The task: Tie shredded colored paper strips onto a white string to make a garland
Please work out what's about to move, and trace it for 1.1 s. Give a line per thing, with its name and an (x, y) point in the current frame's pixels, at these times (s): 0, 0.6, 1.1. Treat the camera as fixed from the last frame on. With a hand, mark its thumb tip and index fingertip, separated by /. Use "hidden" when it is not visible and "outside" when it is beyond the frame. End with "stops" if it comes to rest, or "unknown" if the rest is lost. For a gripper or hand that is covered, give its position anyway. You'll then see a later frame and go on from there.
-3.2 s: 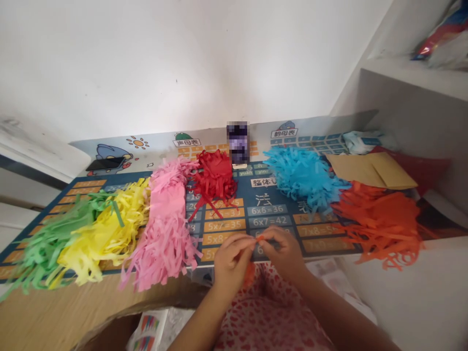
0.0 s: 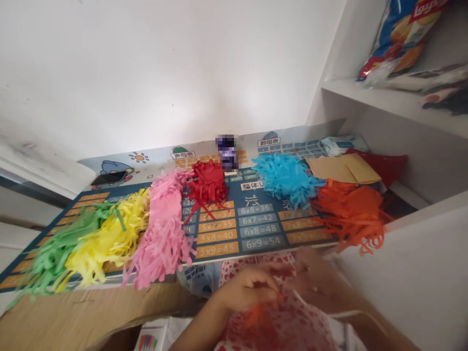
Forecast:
orange paper tassel: (260, 317) (236, 303) (236, 279)
white string: hidden (295, 220) (249, 247)
left hand: (277, 298)/(275, 306) (253, 273)/(252, 283) (238, 249)/(234, 250)

